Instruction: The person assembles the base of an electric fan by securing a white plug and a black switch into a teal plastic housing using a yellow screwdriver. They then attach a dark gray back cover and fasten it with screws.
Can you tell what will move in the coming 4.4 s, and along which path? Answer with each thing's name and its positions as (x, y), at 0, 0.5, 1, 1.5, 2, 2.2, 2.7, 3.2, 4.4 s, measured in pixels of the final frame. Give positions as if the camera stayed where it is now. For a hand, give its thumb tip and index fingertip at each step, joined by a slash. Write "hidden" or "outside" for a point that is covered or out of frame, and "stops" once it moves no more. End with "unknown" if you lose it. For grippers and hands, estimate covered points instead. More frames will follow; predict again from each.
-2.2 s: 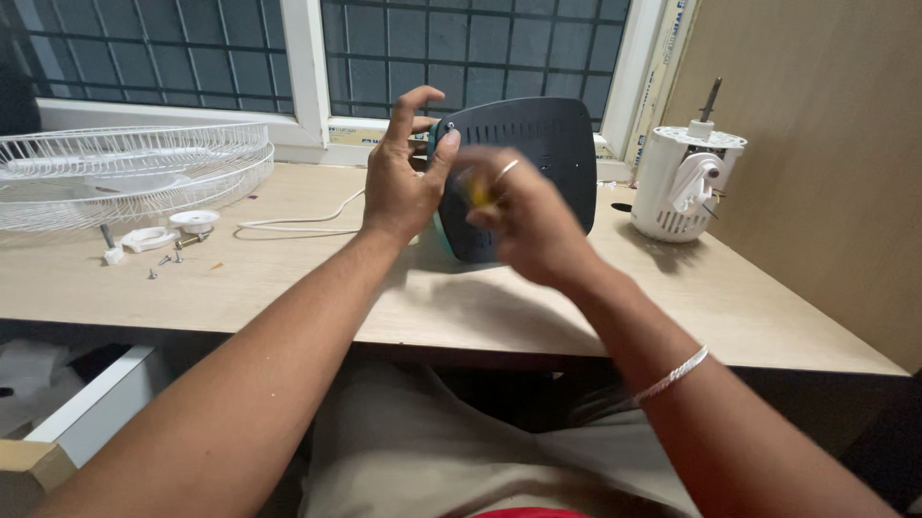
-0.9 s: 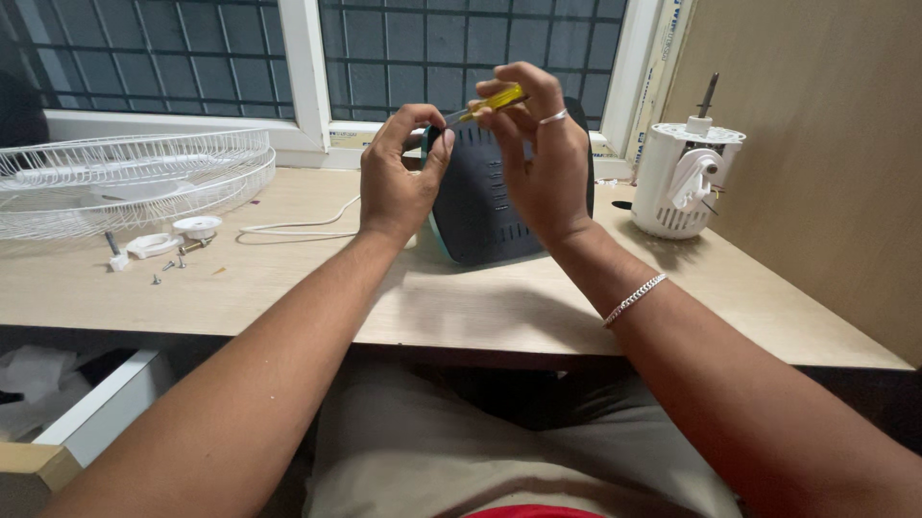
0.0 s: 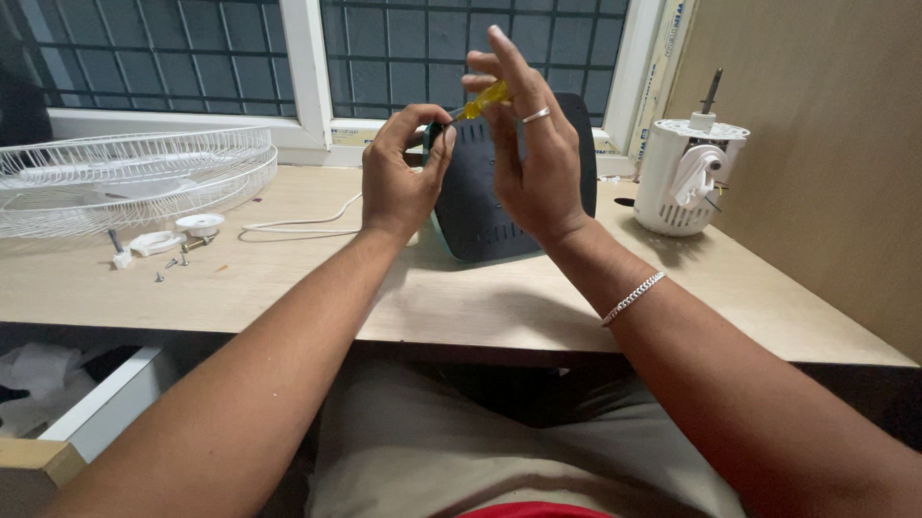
teal fan base with dark gray cover: (513, 177) (512, 176) (513, 177) (512, 177) (514, 177) (514, 177) (516, 180) (513, 177) (481, 146)
yellow screwdriver: (481, 102) (476, 102) (481, 102) (485, 95) (488, 106) (488, 100) (492, 95) (489, 103) (516, 199)
small silver screw: (448, 122) (448, 125) (448, 125) (449, 123) (449, 123) (449, 123) (449, 129) (444, 137) (448, 228)
left hand: (454, 129)/(450, 121) (455, 130)/(452, 123) (453, 130)/(454, 122) (454, 130)/(441, 112) (453, 130)/(446, 123) (454, 133)/(446, 122) (471, 154)/(453, 115) (473, 156)/(440, 131) (464, 201)/(447, 189)
right hand: (490, 106)/(497, 55) (484, 107)/(488, 59) (486, 104)/(493, 52) (491, 99)/(507, 51) (477, 104)/(507, 71) (486, 101)/(501, 44) (491, 101)/(506, 57) (488, 100)/(509, 66) (526, 186)/(545, 176)

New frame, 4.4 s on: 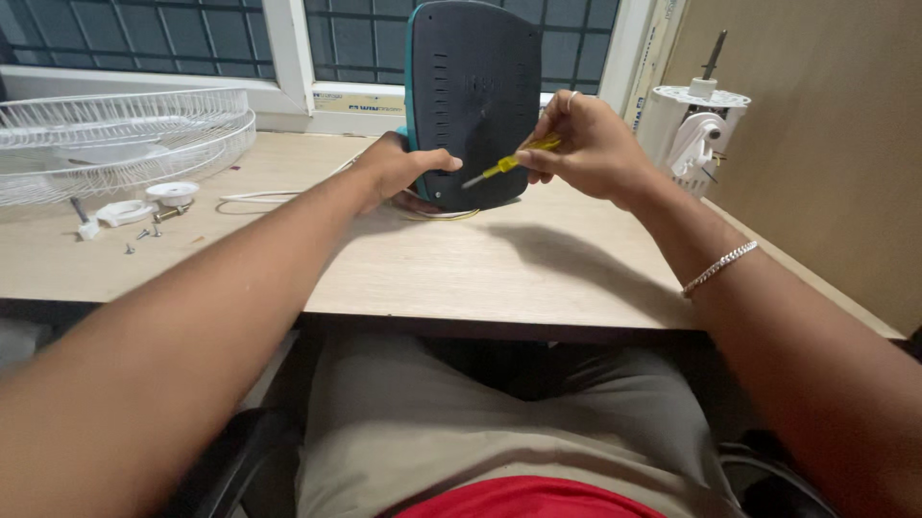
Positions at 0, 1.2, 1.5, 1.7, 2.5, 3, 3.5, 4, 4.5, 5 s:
teal fan base with dark gray cover: (473, 107) (504, 110) (501, 109) (463, 104) (471, 111) (477, 112) (476, 110) (470, 108) (487, 112) (485, 113)
yellow screwdriver: (509, 163) (525, 222) (532, 193) (526, 206) (504, 247) (503, 241) (512, 214) (501, 226) (513, 236) (512, 236)
small silver screw: (438, 194) (463, 206) (478, 216) (481, 220) (457, 226) (459, 227) (459, 227) (451, 225) (461, 228) (458, 230)
left hand: (454, 165)/(436, 154) (471, 172)/(455, 179) (479, 176)/(458, 182) (469, 172)/(459, 174) (448, 179)/(452, 179) (455, 181)/(455, 181) (457, 180)/(454, 180) (447, 178)/(445, 183) (460, 178)/(452, 182) (460, 180)/(449, 184)
right hand: (519, 148)/(538, 137) (533, 220)/(536, 227) (545, 190)/(532, 190) (523, 209)/(525, 206) (498, 246)/(504, 242) (500, 243)/(513, 244) (495, 227)/(514, 219) (492, 247)/(507, 208) (488, 240)/(515, 245) (493, 236)/(521, 239)

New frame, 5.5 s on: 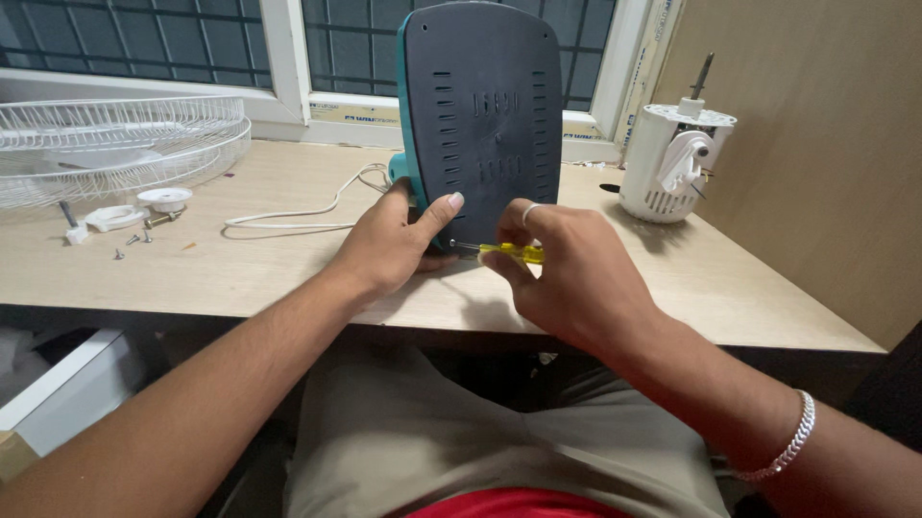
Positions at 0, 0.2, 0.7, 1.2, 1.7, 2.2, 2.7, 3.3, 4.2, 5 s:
right hand: (484, 260)/(504, 242) (479, 253)/(502, 244) (481, 248)/(510, 247) (481, 254)/(497, 237) (479, 256)/(491, 244) (478, 264)/(498, 255) (475, 276)/(488, 252) (472, 272)/(488, 241) (476, 259)/(485, 254) (477, 255)/(490, 251)

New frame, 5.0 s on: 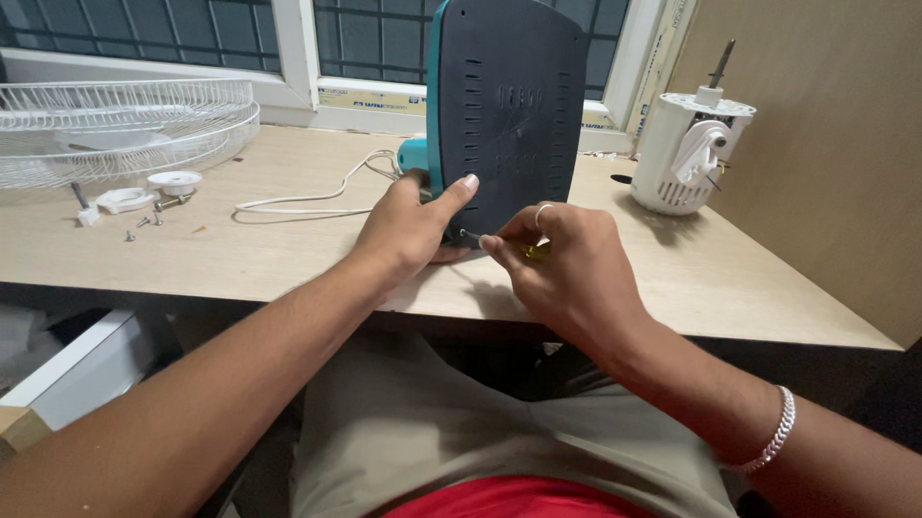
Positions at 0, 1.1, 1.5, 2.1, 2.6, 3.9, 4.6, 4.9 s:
teal fan base with dark gray cover: (506, 119) (506, 119) (505, 120) (496, 120) (498, 120) (512, 144) stops
yellow screwdriver: (514, 246) (510, 250) (503, 250) (536, 199) (586, 196) (540, 207) (532, 213) (530, 213)
small silver screw: (462, 232) (460, 232) (460, 232) (446, 228) hidden (463, 82) (446, 75) (446, 75)
left hand: (471, 178)/(456, 192) (468, 178)/(452, 189) (466, 179)/(445, 189) (453, 170)/(449, 183) (442, 156)/(411, 154) (459, 170)/(421, 179) (424, 195)/(399, 168) (403, 224)/(374, 197)
right hand: (485, 244)/(497, 240) (486, 246)/(493, 241) (491, 236)/(501, 257) (508, 208)/(525, 235) (574, 199)/(551, 214) (527, 231)/(507, 225) (517, 230)/(498, 226) (516, 231)/(502, 236)

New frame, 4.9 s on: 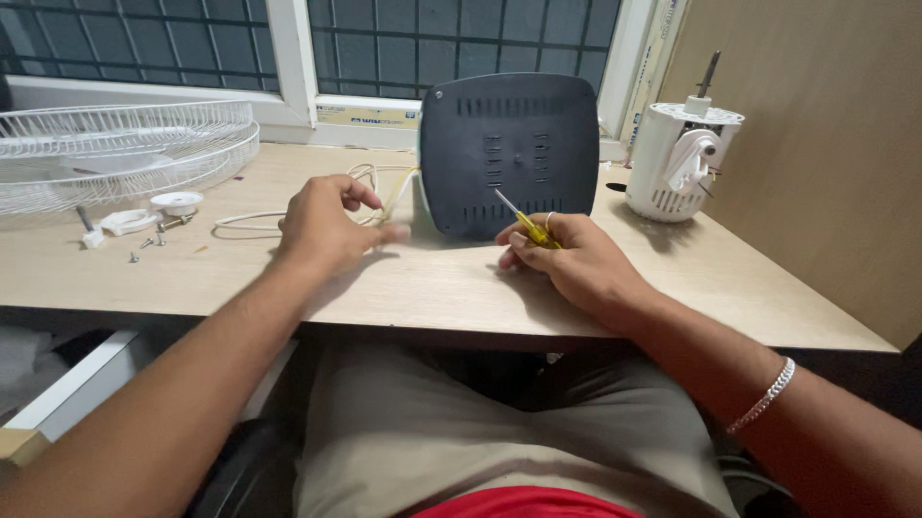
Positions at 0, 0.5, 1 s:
yellow screwdriver: (527, 223) (465, 216) (347, 230)
left hand: (403, 236)/(374, 210) (247, 198)/(232, 189) (178, 239)/(156, 236)
right hand: (514, 240)/(500, 246) (442, 233)/(443, 242) (323, 251)/(330, 256)

